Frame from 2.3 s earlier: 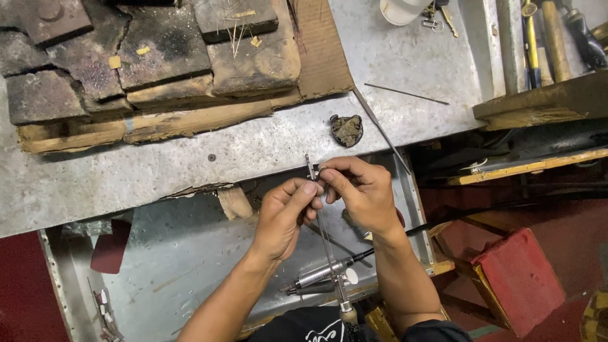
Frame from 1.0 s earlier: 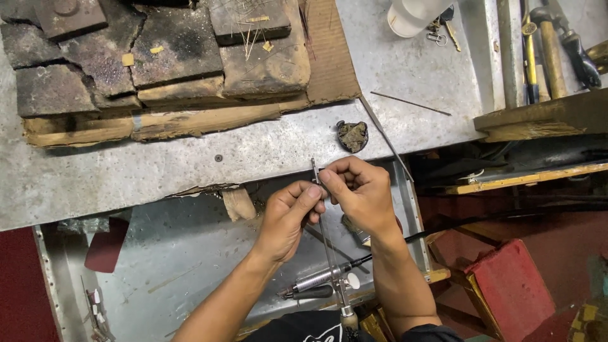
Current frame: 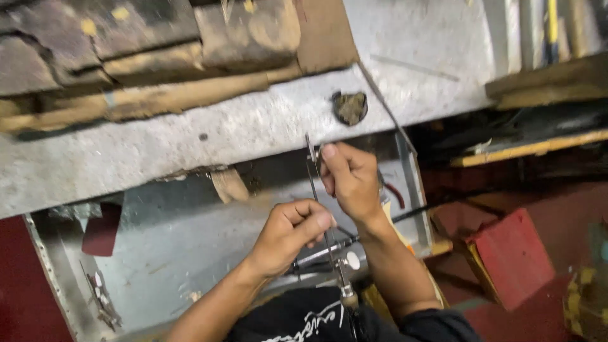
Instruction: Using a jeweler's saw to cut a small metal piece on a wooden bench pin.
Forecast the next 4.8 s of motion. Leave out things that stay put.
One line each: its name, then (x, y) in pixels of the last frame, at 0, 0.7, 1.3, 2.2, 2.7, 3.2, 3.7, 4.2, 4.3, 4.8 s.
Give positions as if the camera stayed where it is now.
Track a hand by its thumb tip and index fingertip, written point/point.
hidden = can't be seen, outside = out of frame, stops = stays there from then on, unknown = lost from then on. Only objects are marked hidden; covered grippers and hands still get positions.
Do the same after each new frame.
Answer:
jeweler's saw: (325, 228) (321, 219) (326, 225) (319, 202) (319, 209) (319, 215) stops
left hand: (331, 214)/(332, 224) (336, 249)/(339, 254) (308, 190)/(315, 186) (333, 215)/(325, 225) (344, 256)/(336, 257) (345, 258)/(333, 262) (317, 242)/(328, 245) (330, 252)/(338, 256) (331, 250)/(339, 253) (335, 248)/(338, 253)
right hand: (330, 144)/(323, 178) (325, 150)/(323, 172) (331, 149)/(319, 175) (325, 148)/(328, 178) (326, 146)/(338, 176) (325, 145)/(341, 174) (362, 162)/(354, 200) (357, 253)/(357, 248) (357, 261)/(353, 251) (348, 270)/(361, 255)

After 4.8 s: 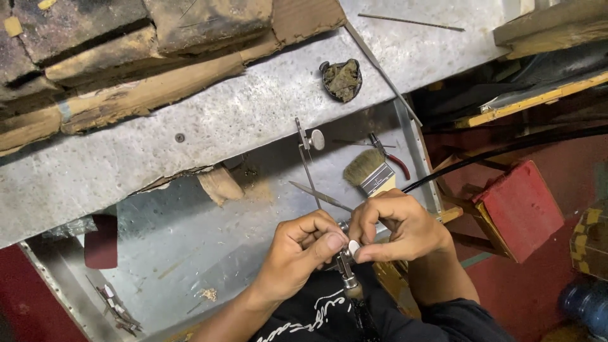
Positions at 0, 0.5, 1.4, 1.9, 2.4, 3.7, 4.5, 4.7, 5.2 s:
jeweler's saw: (320, 206) (319, 206) (324, 211) (325, 209) (329, 220) outside (444, 249) (422, 228) (423, 209)
left hand: (341, 238)/(344, 242) (339, 244)/(340, 242) (343, 253)/(341, 245) (343, 250)/(339, 242) (348, 253)/(350, 240) outside (227, 280)/(201, 271) (232, 284)/(199, 271) (218, 251)/(213, 249)
right hand: (357, 261)/(369, 242) (359, 272)/(354, 242) (357, 254)/(362, 258) (357, 249)/(362, 259) (356, 314)/(344, 305) outside (390, 229)/(378, 211) (371, 213)/(360, 197) (375, 194)/(369, 184)

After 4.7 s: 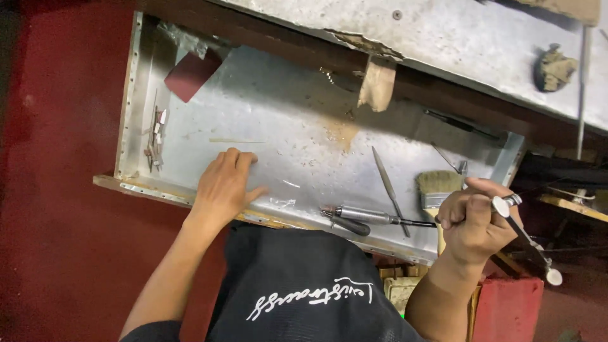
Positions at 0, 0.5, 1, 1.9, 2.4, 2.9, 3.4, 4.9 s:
jeweler's saw: (524, 237) (542, 221) (500, 221) (560, 302) (541, 279) (567, 186) (569, 153) (492, 155)
red-handled pliers: (463, 172) (463, 172) (463, 172) (463, 172) (481, 183) (336, 220) (330, 176) (344, 162)
small metal piece: hidden hidden hidden (486, 218) (491, 218) (428, 161) (396, 148) (373, 142)
left hand: (267, 192)/(251, 161) (277, 157)/(276, 152) (321, 168)/(322, 165) (458, 190)/(458, 191) (478, 168)/(475, 175) (351, 206)/(357, 207) (327, 186)/(354, 154) (344, 171)/(363, 140)
right hand: (481, 198)/(467, 184) (501, 184)/(486, 177) (437, 178)/(433, 177) (494, 218)/(497, 218) (493, 223)/(492, 222) (433, 166)/(429, 165) (407, 151)/(399, 151) (389, 149)/(384, 137)

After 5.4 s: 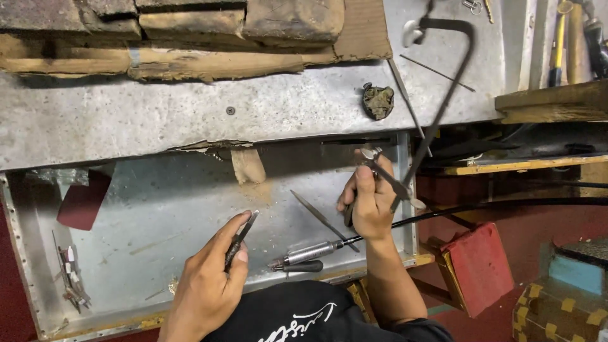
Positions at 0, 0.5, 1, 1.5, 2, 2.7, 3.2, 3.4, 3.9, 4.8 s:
jeweler's saw: (423, 123) (410, 111) (306, 184) (280, 179) (283, 181) (290, 186) (285, 194) (301, 172) (291, 184) (289, 194)
red-handled pliers: (237, 241) (233, 241) (229, 209) (237, 199) (241, 197) stops
small metal piece: (257, 212) (252, 209) (239, 185) (244, 183) stops
left hand: (241, 254)/(246, 214) (236, 252)/(241, 214) (229, 229)/(230, 190) (233, 228)/(233, 186) (241, 232)/(234, 187) stops
right hand: (364, 168)/(356, 155) (363, 167)/(351, 155) (275, 205)/(274, 212) (257, 199)/(268, 204) (257, 200)/(259, 196) (269, 205)/(279, 213) (266, 209)/(276, 217) (262, 190)/(272, 187) (259, 200)/(259, 202) (270, 210)/(278, 217)

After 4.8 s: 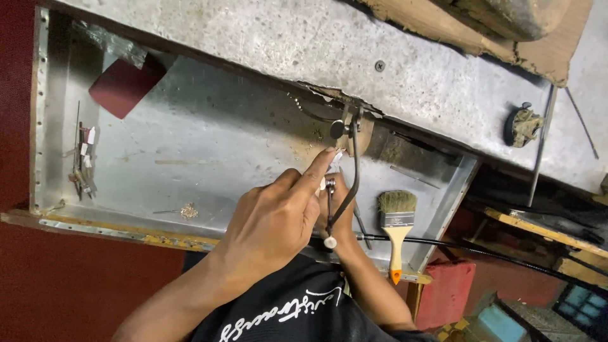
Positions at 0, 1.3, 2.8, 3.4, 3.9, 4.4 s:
jeweler's saw: (346, 173) (347, 161) (342, 172) (348, 168) (341, 165) (350, 152)
left hand: (316, 197)/(328, 150) (311, 197)/(328, 149) (316, 194)/(329, 148) (298, 204)/(330, 154) (306, 198)/(327, 151) (311, 192)/(329, 148)
right hand: (321, 180)/(324, 189) (329, 170)/(331, 176) (326, 177)/(327, 184) (320, 182)/(314, 183) (321, 179)/(321, 180) (326, 158)/(327, 169)

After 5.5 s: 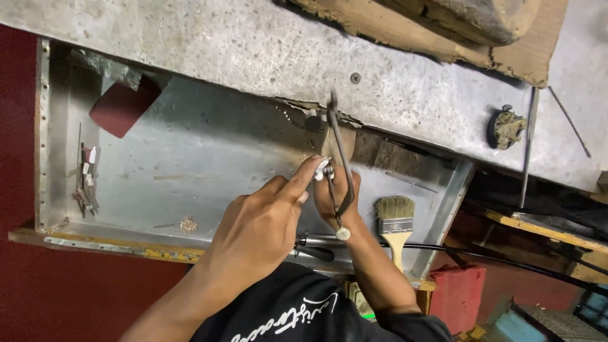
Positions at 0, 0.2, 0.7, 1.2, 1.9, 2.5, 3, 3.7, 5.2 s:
jeweler's saw: (340, 161) (336, 176) (334, 173) (332, 157) (331, 174) (317, 167) (324, 175) (326, 163) (490, 257)
red-handled pliers: (319, 170) (320, 169) (321, 167) (320, 168) (319, 168) (320, 168) (320, 169) (319, 170) (331, 203)
small metal piece: (329, 160) (328, 160) (329, 159) (328, 160) (327, 160) hidden hidden hidden (342, 196)
left hand: (298, 202)/(315, 157) (297, 201)/(315, 155) (298, 201)/(316, 154) (301, 201)/(316, 155) (299, 200)/(316, 156) (294, 202)/(313, 161) (296, 200)/(316, 158) (297, 203)/(317, 158) (304, 232)/(333, 192)
right hand: (327, 172)/(323, 174) (322, 181)/(320, 188) (330, 179)/(322, 177) (325, 164)/(332, 183) (327, 178)/(322, 178) (328, 173)/(328, 171) (335, 184)/(334, 188) (328, 174)/(323, 172) (341, 200)/(342, 185)

